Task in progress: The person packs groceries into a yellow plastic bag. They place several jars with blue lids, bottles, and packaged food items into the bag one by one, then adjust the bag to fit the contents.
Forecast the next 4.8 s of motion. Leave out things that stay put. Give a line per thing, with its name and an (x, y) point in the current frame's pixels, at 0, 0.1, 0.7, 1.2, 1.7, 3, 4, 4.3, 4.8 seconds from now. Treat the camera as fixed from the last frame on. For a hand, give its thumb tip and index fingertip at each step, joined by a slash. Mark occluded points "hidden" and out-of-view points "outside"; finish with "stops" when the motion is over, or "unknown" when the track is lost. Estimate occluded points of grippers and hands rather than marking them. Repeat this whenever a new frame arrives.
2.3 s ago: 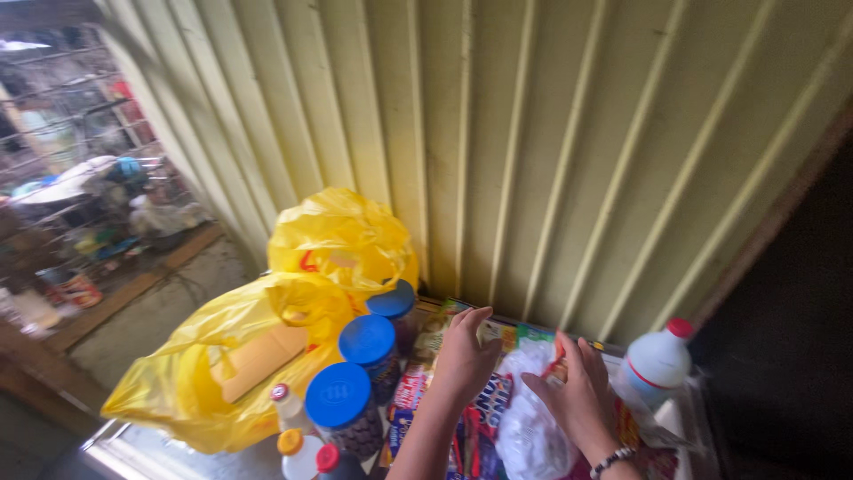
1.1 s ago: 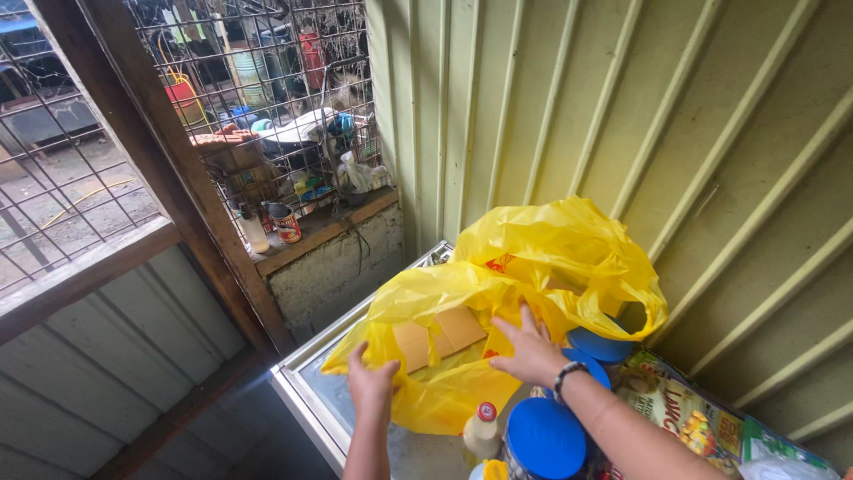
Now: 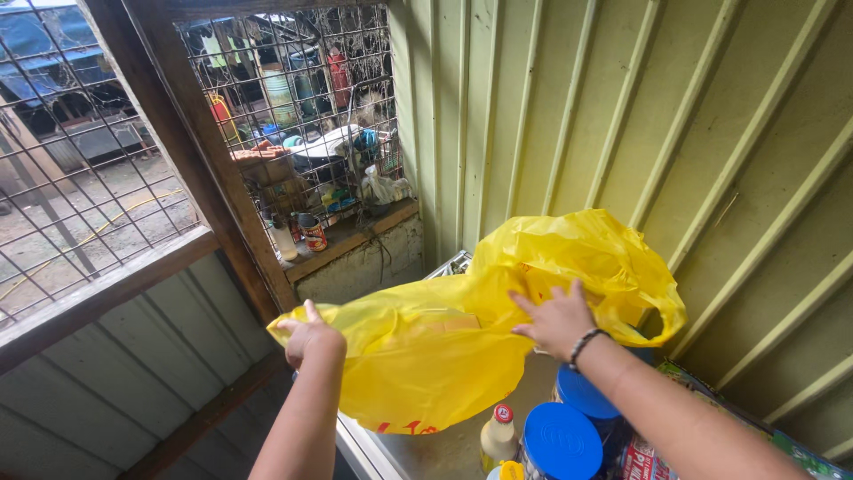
yellow plastic bag with red logo: (420, 357) (424, 350) (456, 334) (458, 332) (459, 316) (454, 324) (440, 330) (439, 320) (446, 335)
left hand: (317, 350)/(299, 298) (322, 342)/(303, 304) (389, 248)/(406, 259) (374, 314)/(376, 309) (379, 255)/(386, 256) (343, 282)/(339, 258) (439, 285)/(448, 274) (440, 273)/(449, 250) (450, 401)/(457, 390)
right hand: (512, 332)/(504, 291) (522, 321)/(525, 281) (516, 353)/(510, 333) (575, 275)/(566, 241) (557, 267)/(556, 231) (550, 274)/(537, 275) (521, 293)/(529, 263) (487, 342)/(497, 331) (538, 308)/(535, 303)

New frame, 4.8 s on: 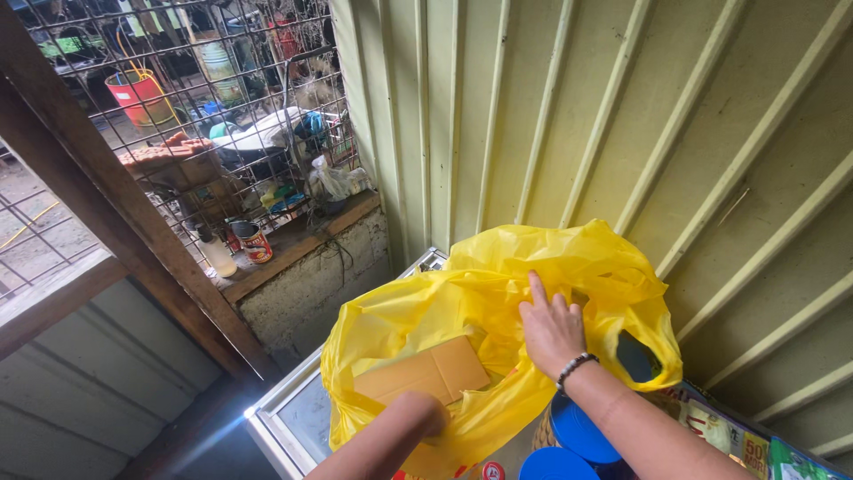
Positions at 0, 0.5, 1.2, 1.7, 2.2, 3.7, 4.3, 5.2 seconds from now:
yellow plastic bag with red logo: (426, 367) (434, 368) (434, 373) (437, 368) (440, 382) (427, 354) (425, 358) (428, 343)
blue-lidded jar with blue label: (577, 431) (577, 431) (577, 431) (577, 431) (604, 438) (450, 334) (448, 305) (461, 311)
left hand: (436, 434)/(442, 418) (456, 437)/(458, 414) (507, 388)/(487, 349) (540, 412)/(519, 375) (550, 405)/(529, 369) (428, 297)/(444, 288) (429, 298)/(439, 268) (464, 334)/(479, 293)
right hand: (530, 326)/(526, 320) (525, 356)/(512, 326) (558, 457)/(553, 411) (558, 455)/(570, 408) (551, 432)/(580, 368) (444, 324)/(462, 284) (440, 310)/(456, 272) (508, 339)/(505, 311)

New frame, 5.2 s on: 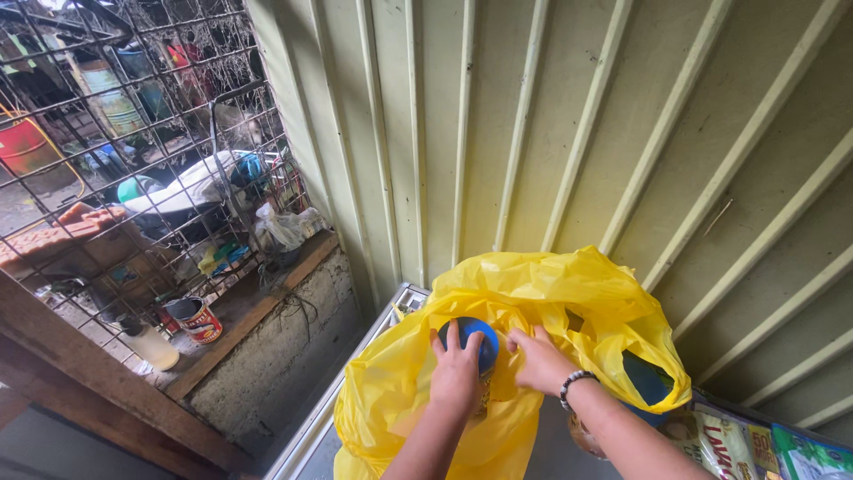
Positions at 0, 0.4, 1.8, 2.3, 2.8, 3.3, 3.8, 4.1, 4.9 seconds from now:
yellow plastic bag with red logo: (433, 400) (435, 402) (448, 424) (446, 426) (444, 434) (440, 425) (438, 422) (454, 428) (453, 434)
wide blue-lidded jar of nuts: hidden hidden outside outside (502, 421) (513, 418) (509, 412) (527, 401) (527, 401)
blue-lidded jar with orange-brown label: (632, 399) (632, 399) (632, 399) (632, 399) (632, 399) (632, 399) (632, 399) (632, 399) (615, 417)
left hand: (474, 384)/(481, 335) (463, 368)/(480, 328) (545, 471)/(516, 414) (549, 471)/(525, 395) outside/(553, 427) outside/(567, 436) outside/(574, 452) outside/(568, 433) (532, 398)/(523, 429)
right hand: (519, 379)/(509, 347) (534, 360)/(519, 340) outside outside (507, 431)/(483, 346) (512, 433)/(499, 364) (504, 432)/(490, 359) (556, 393)/(570, 392) (608, 440)/(603, 364)

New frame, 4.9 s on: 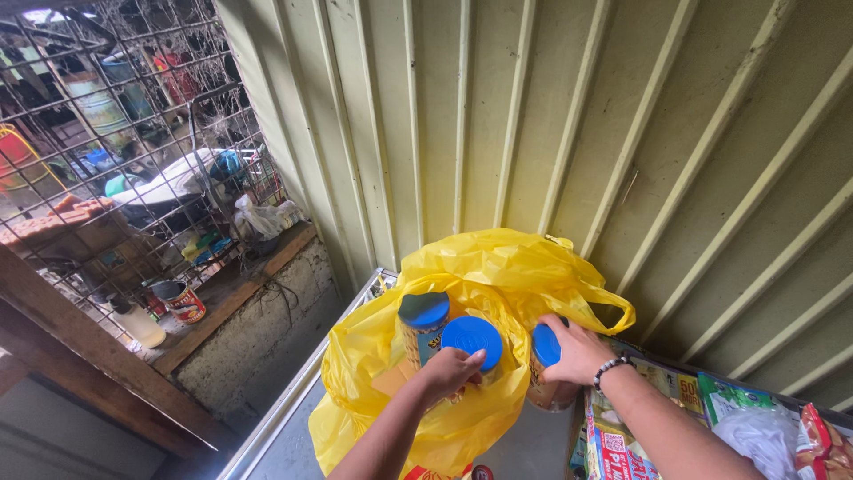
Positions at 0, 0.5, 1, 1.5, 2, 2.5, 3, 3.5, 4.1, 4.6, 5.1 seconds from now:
yellow plastic bag with red logo: (413, 387) (418, 386) (408, 376) (413, 368) (410, 366) (408, 375) (421, 374) (425, 381) (419, 379) (423, 373) (434, 381)
blue-lidded jar with orange-brown label: (553, 365) (557, 378) (506, 333) (378, 337) (375, 347) (377, 347) (388, 351) stops
small yellowish bottle with red cap: (481, 473) (481, 473) (481, 473) hidden hidden hidden outside outside (428, 367) stops
left hand: (481, 352)/(476, 381) (426, 346)/(412, 340) (372, 298)/(359, 296) (332, 295)/(352, 309) (347, 296)/(346, 306) (396, 326)/(348, 313) (468, 398)/(444, 370) (464, 463)/(451, 403) (437, 461)/(447, 451) (443, 464)/(449, 449) (472, 425)/(464, 420)
right hand: (543, 381)/(541, 319) (542, 379)/(536, 323) (505, 316)/(495, 256) (362, 349)/(354, 288) (369, 361)/(355, 309) (400, 354)/(394, 338) outside/(471, 477) outside/(488, 478) (427, 344)/(419, 338) (423, 348)/(413, 344) outside/(494, 478)

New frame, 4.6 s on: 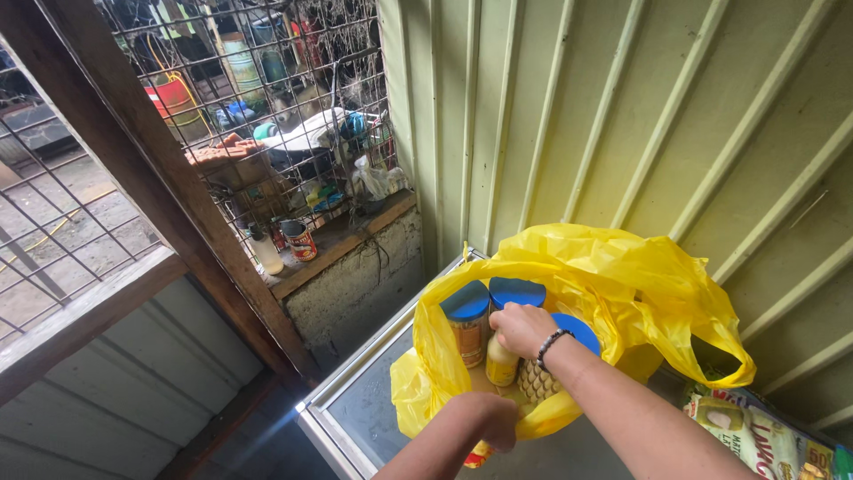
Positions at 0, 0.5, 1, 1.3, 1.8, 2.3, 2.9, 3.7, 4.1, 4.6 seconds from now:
yellow plastic bag with red logo: (496, 357) (508, 371) (510, 381) (513, 391) (504, 389) (504, 368) (508, 380) (510, 384) (502, 379) (492, 365)
white bottle with yellow cap: hidden hidden outside outside (539, 395) (524, 391) (517, 385) stops
dark sauce bottle with red cap: hidden hidden hidden outside hidden hidden hidden outside (504, 358) (475, 371)
left hand: (500, 449)/(507, 437) (537, 422)/(527, 415) (545, 426)/(510, 424) (539, 427)/(522, 417) (519, 463)/(534, 438) (508, 439)/(529, 430) (541, 421)/(521, 394) (506, 414)/(503, 388) (475, 409)/(476, 388) (450, 395)/(445, 370)
right hand: (502, 334)/(492, 327) outside/(557, 477) outside outside (559, 369)/(547, 360) (522, 372)/(514, 369) (550, 443)/(556, 428) outside (515, 334)/(502, 325) (474, 351)/(467, 348)

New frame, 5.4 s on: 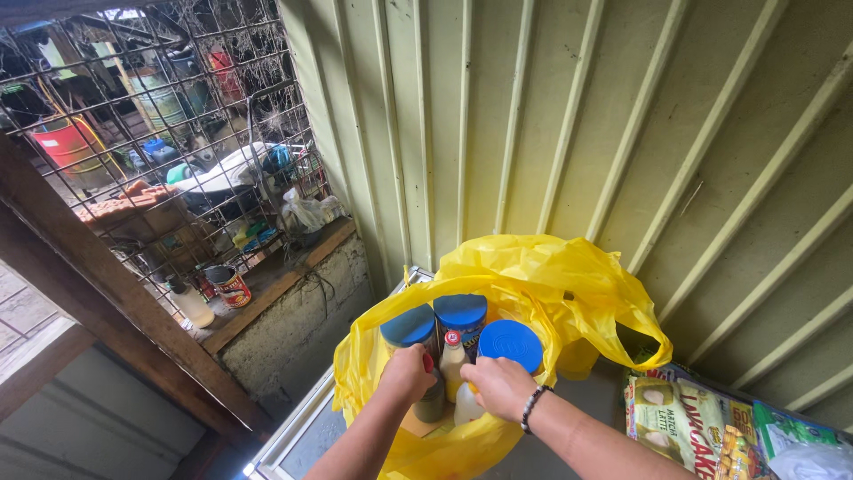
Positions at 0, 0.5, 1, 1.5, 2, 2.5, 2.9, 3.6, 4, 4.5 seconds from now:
Lava Cake pack bunched with a red snack pack: (677, 427) (677, 427) (677, 427) (677, 427) (677, 427) (657, 425) (696, 417) (712, 385) (512, 339) (408, 352)
small yellow snack packet: (740, 455) (740, 455) (740, 455) (740, 455) (740, 455) outside outside outside hidden hidden
left hand: (432, 381)/(423, 362) (430, 378)/(425, 361) (419, 391)/(405, 354) (462, 336)/(461, 298) (649, 445)/(629, 404) (659, 429)/(612, 426) (698, 438)/(665, 413) (664, 395)/(678, 324) (430, 266)/(429, 259) (362, 333)/(368, 318)
right hand: (478, 393)/(470, 380) (461, 386)/(446, 382) (466, 419)/(442, 370) (533, 362)/(541, 344) (721, 449)/(732, 440) outside/(734, 458) outside/(744, 464) (848, 405)/(832, 306) (540, 312)/(545, 253) (404, 329)/(418, 292)

